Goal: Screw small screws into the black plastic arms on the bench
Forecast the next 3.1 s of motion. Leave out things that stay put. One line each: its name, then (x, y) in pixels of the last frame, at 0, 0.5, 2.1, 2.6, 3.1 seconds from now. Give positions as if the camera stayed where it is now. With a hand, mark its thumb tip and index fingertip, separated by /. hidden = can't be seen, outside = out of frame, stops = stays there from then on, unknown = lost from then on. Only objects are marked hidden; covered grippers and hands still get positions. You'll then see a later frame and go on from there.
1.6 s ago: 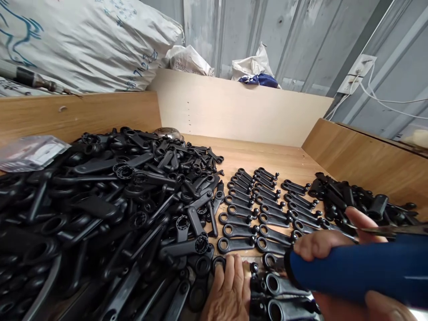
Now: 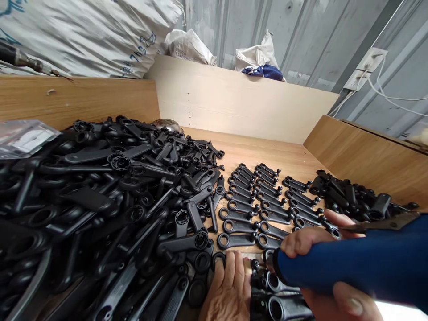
blue electric screwdriver: (358, 263) hidden (362, 292) outside hidden
left hand: (245, 283)/(248, 268) (247, 281)/(245, 263) (249, 288)/(248, 266) (254, 293)/(247, 262) (254, 295)/(246, 259)

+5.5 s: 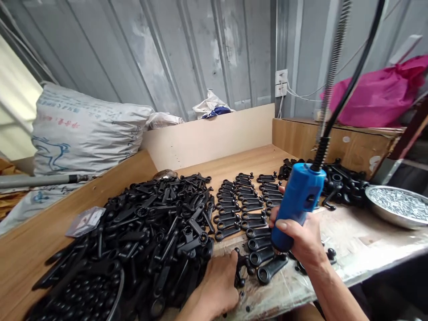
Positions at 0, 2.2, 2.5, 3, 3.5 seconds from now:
blue electric screwdriver: (298, 203) (356, 187) (302, 179) (300, 177) (293, 178)
left hand: (227, 292)/(236, 264) (272, 270)/(256, 233) (273, 255)/(261, 221) (262, 240)/(264, 230) (257, 234)/(264, 228)
right hand: (276, 219)/(276, 215) (323, 197)/(326, 189) (280, 190)/(281, 187) (279, 190)/(286, 171) (278, 190)/(283, 171)

